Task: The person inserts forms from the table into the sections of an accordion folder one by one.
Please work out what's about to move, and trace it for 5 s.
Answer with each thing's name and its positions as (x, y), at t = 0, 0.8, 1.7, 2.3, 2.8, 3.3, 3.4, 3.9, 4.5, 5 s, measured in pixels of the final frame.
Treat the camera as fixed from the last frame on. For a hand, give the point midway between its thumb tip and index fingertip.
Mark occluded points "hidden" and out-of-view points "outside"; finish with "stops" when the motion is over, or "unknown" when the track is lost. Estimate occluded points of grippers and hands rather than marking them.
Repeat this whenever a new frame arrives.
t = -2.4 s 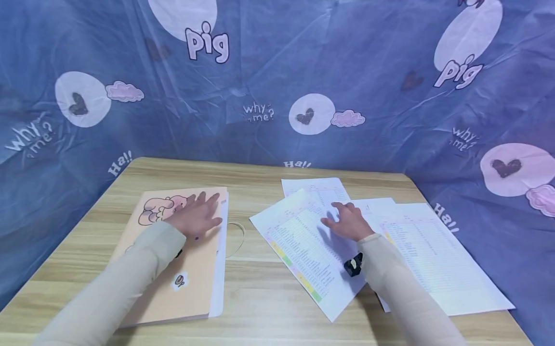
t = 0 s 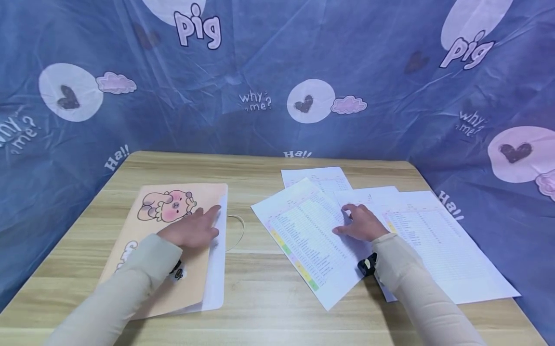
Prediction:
peach accordion folder with pig cartoon: (169, 246) (170, 250) (173, 247) (170, 242) (172, 236) (173, 231) stops
printed form with colored stripe: (312, 237) (313, 237) (313, 236) (313, 237) (314, 236) (315, 230) (315, 228) (316, 229) (315, 222) (311, 222)
left hand: (221, 218) (215, 228) (184, 204) (159, 193) (158, 186) (159, 181) stops
right hand: (345, 221) (346, 218) (347, 221) (349, 220) (356, 213) (358, 211) (358, 210) (358, 211) (359, 206) (354, 205)

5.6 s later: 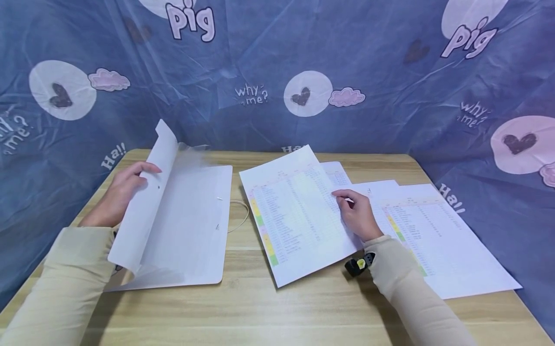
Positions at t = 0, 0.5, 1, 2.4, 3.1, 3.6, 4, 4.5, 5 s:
printed form with colored stripe: (298, 214) (292, 216) (287, 217) (273, 218) (268, 217) (265, 215) (264, 215) (263, 213) (260, 211)
right hand: (342, 197) (335, 198) (330, 198) (313, 197) (308, 196) (306, 194) (305, 194) (303, 193) (301, 192)

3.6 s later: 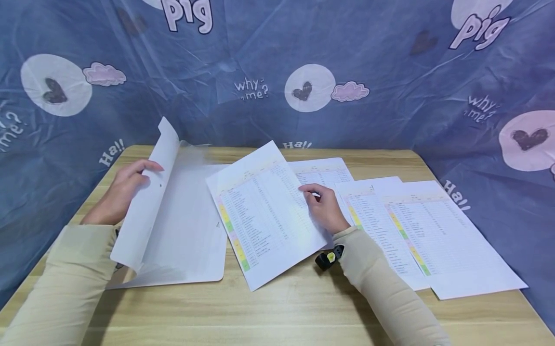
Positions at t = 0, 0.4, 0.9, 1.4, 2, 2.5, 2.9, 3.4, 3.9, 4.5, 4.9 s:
printed form with colored stripe: (265, 213) (264, 213) (263, 211) (260, 210) (256, 210) (253, 207) (253, 204) (252, 205) (251, 204) (246, 206) (241, 208)
right hand: (307, 192) (306, 192) (305, 191) (302, 190) (297, 189) (294, 189) (292, 191) (290, 191) (289, 191) (284, 194) (280, 197)

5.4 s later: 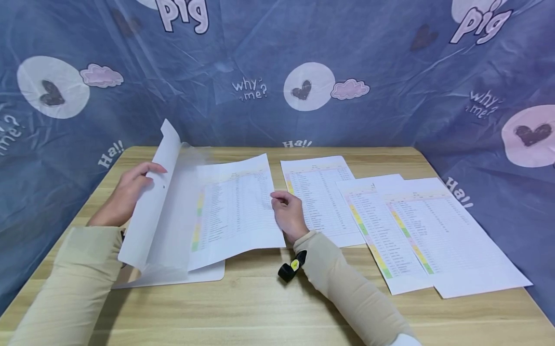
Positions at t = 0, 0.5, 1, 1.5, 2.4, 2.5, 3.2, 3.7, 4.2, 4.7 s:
printed form with colored stripe: (236, 210) (229, 212) (223, 213) (214, 214) (211, 216) (209, 216) (198, 218) (198, 217) stops
right hand: (276, 198) (270, 201) (263, 202) (255, 204) (251, 206) (249, 206) (238, 211) (238, 211) (233, 211) (233, 214)

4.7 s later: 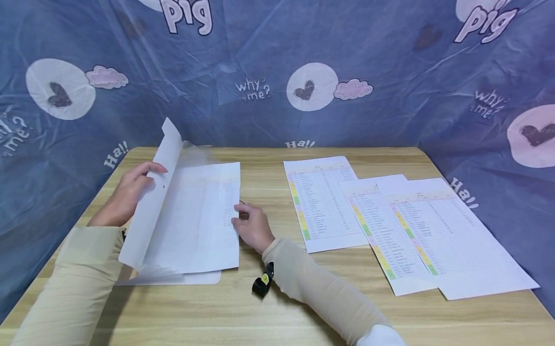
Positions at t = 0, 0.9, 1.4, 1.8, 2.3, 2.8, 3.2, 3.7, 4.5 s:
printed form with colored stripe: (197, 216) (193, 216) (190, 216) (188, 216) (187, 216) (185, 216) (185, 215) (182, 216) (179, 217)
right hand: (235, 214) (230, 216) (226, 216) (224, 216) (221, 216) (219, 215) (219, 216) (214, 216) (213, 208)

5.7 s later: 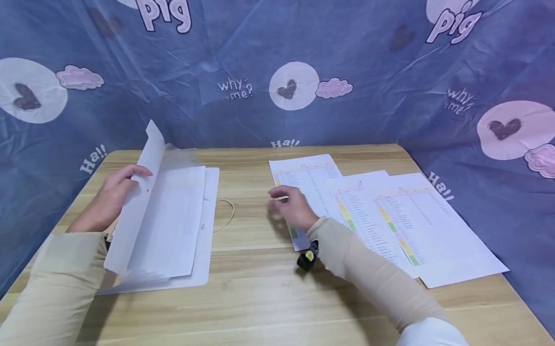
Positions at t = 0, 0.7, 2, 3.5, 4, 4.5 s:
printed form with colored stripe: (431, 226) (431, 226) (427, 227) (424, 227) (424, 226) (419, 220)
right hand: (274, 199) (346, 195) (460, 215) (474, 225) (470, 226) (470, 218)

